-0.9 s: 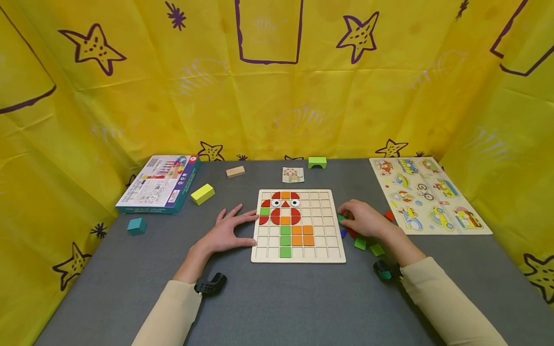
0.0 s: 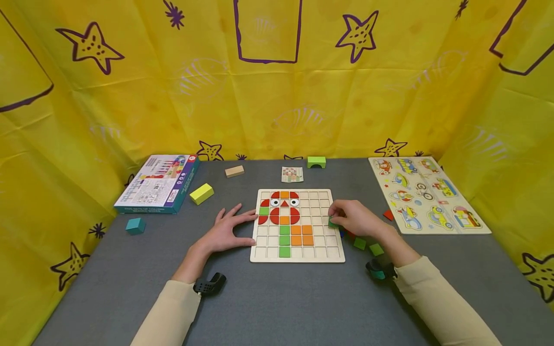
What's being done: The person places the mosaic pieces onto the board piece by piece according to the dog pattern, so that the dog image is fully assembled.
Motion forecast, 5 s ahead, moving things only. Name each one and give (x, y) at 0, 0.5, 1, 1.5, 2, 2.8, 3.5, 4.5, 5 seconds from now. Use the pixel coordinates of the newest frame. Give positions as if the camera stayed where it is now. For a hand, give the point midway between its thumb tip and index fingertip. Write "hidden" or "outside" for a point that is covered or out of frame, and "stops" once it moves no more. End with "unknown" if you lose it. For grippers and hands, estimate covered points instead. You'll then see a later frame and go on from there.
teal quarter-circle tile: (332, 224) (319, 228) stops
green square tile: (353, 217) (353, 217) (353, 217) (352, 217) (351, 217) (340, 220) (321, 239) stops
right hand: (328, 221) (314, 226) (313, 230) (328, 221) (348, 215) (337, 217) (316, 237) (314, 241) (324, 231)

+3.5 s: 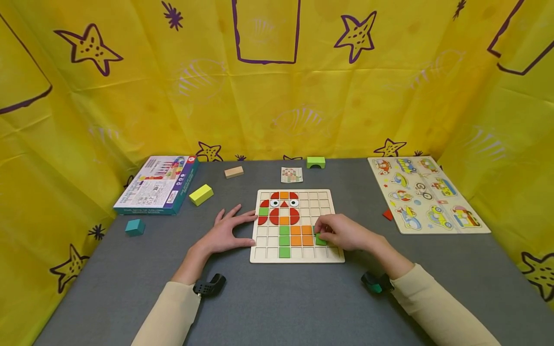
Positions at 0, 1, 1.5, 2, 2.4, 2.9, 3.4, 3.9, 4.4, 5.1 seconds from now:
green square tile: (359, 244) (359, 244) (359, 244) (359, 244) (360, 243) (347, 243) (323, 248) stops
right hand: (316, 238) (314, 241) (324, 231) (349, 241) (354, 247) (343, 243) (319, 249) (316, 253) (316, 254) (335, 233)

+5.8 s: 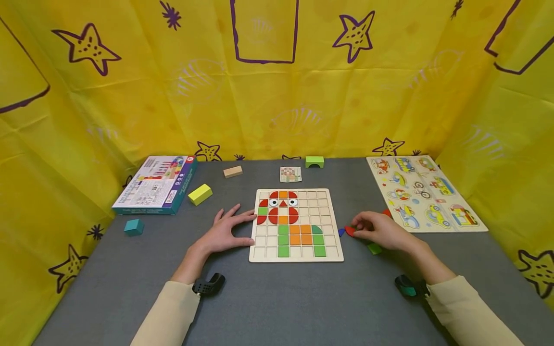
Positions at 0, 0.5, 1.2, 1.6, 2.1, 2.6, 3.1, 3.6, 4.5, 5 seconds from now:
red quarter-circle tile: (387, 212) (387, 212) (386, 212) (386, 212) (380, 214) (361, 209) (336, 202) (315, 198) (303, 202) (303, 203)
right hand: (351, 233) (351, 228) (382, 215) (383, 215) (377, 217) (359, 211) (333, 204) (311, 199) (298, 202) (298, 203)

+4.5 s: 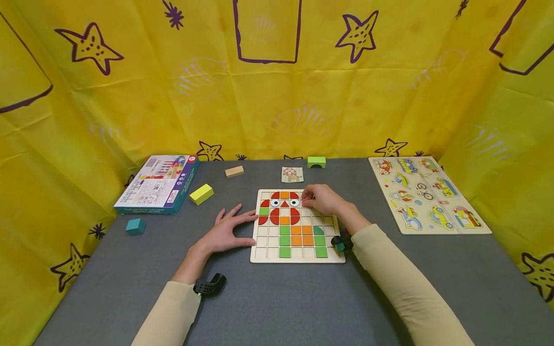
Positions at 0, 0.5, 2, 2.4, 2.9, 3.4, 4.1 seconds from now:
green square tile: (377, 250) (377, 250) (377, 250) (377, 250) (377, 250) (375, 248) (343, 224)
right hand: (300, 203) (300, 204) (325, 207) (343, 221) (364, 241) (372, 251) (341, 224)

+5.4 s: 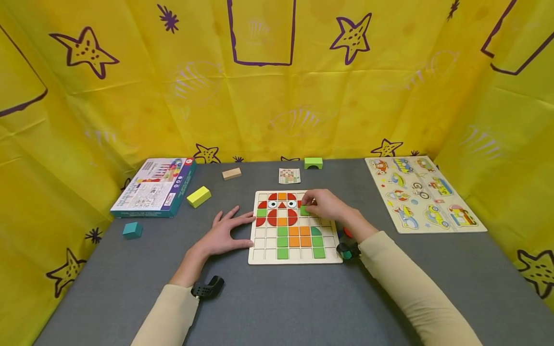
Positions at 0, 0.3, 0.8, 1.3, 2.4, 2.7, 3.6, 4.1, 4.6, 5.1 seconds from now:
red quarter-circle tile: (348, 233) (348, 233) (348, 233) (348, 233) (348, 233) (348, 233) (340, 223) (317, 220) (305, 219) (303, 220)
right hand: (301, 209) (299, 211) (299, 212) (298, 214) (335, 220) (342, 229) (337, 224) (313, 218) (300, 218) (298, 222)

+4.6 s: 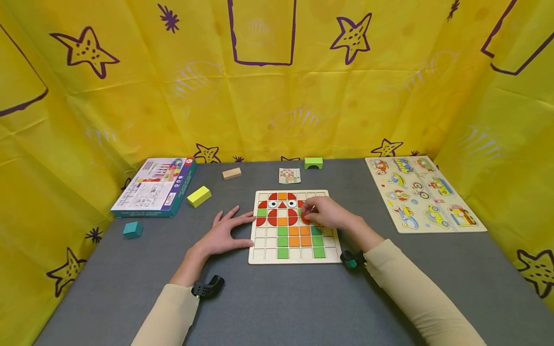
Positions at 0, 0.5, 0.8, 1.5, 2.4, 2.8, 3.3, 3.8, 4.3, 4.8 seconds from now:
right hand: (301, 218) (298, 222) (299, 222) (300, 223) (323, 219) (335, 230) (338, 236) (339, 238) (344, 241) (337, 237)

